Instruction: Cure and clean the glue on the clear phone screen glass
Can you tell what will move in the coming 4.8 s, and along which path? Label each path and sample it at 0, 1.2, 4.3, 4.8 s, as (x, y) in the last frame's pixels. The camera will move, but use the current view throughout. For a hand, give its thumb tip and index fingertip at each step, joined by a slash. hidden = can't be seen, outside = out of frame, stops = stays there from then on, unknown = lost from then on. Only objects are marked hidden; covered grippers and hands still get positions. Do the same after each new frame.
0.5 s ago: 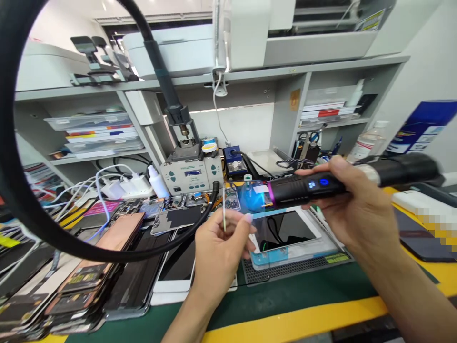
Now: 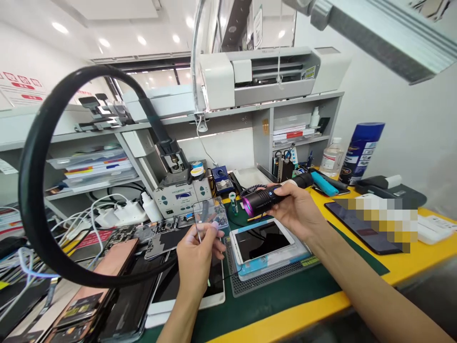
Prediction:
black UV flashlight: (278, 193) (210, 190) (41, 234) (41, 234)
clear phone screen glass: (214, 236) (205, 240) hidden (209, 229)
left hand: (219, 223)/(217, 231) (210, 218)/(211, 214) unknown
right hand: (273, 182)/(269, 184) (184, 180)/(192, 189) unknown

